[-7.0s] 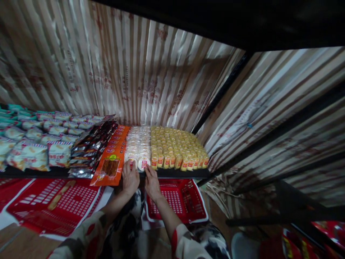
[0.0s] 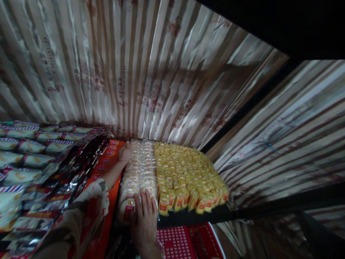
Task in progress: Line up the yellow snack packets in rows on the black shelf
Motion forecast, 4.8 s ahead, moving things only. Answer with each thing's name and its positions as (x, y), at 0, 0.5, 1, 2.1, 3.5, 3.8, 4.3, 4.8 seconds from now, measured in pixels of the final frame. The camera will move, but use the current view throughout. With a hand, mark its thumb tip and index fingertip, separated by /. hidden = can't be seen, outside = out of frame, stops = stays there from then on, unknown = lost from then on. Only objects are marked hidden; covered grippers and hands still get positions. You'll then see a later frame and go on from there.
left hand: (129, 142)/(130, 148) (126, 190)/(131, 185) (122, 235)/(131, 223) (107, 252)/(117, 237) (132, 233)/(133, 218) (128, 233)/(132, 216) (131, 232)/(136, 217) outside/(135, 251)
right hand: (132, 209)/(135, 194) (133, 210)/(135, 194) (132, 212)/(134, 195) (129, 233)/(129, 213) (141, 237)/(142, 216) (141, 237)/(142, 216) (147, 237)/(143, 218) outside/(131, 254)

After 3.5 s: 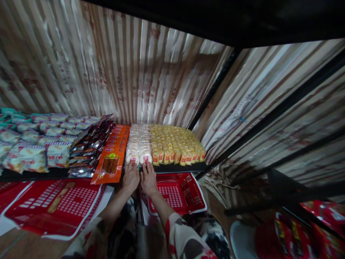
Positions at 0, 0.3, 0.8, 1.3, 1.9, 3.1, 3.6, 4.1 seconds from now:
left hand: (136, 169)/(137, 165) (134, 169)/(136, 164) (136, 169)/(139, 164) (134, 181)/(139, 176) (117, 208)/(123, 204) outside outside outside
right hand: (142, 173)/(143, 164) (142, 173)/(143, 163) (146, 174)/(144, 165) (139, 189)/(137, 180) (123, 215)/(120, 203) outside outside outside

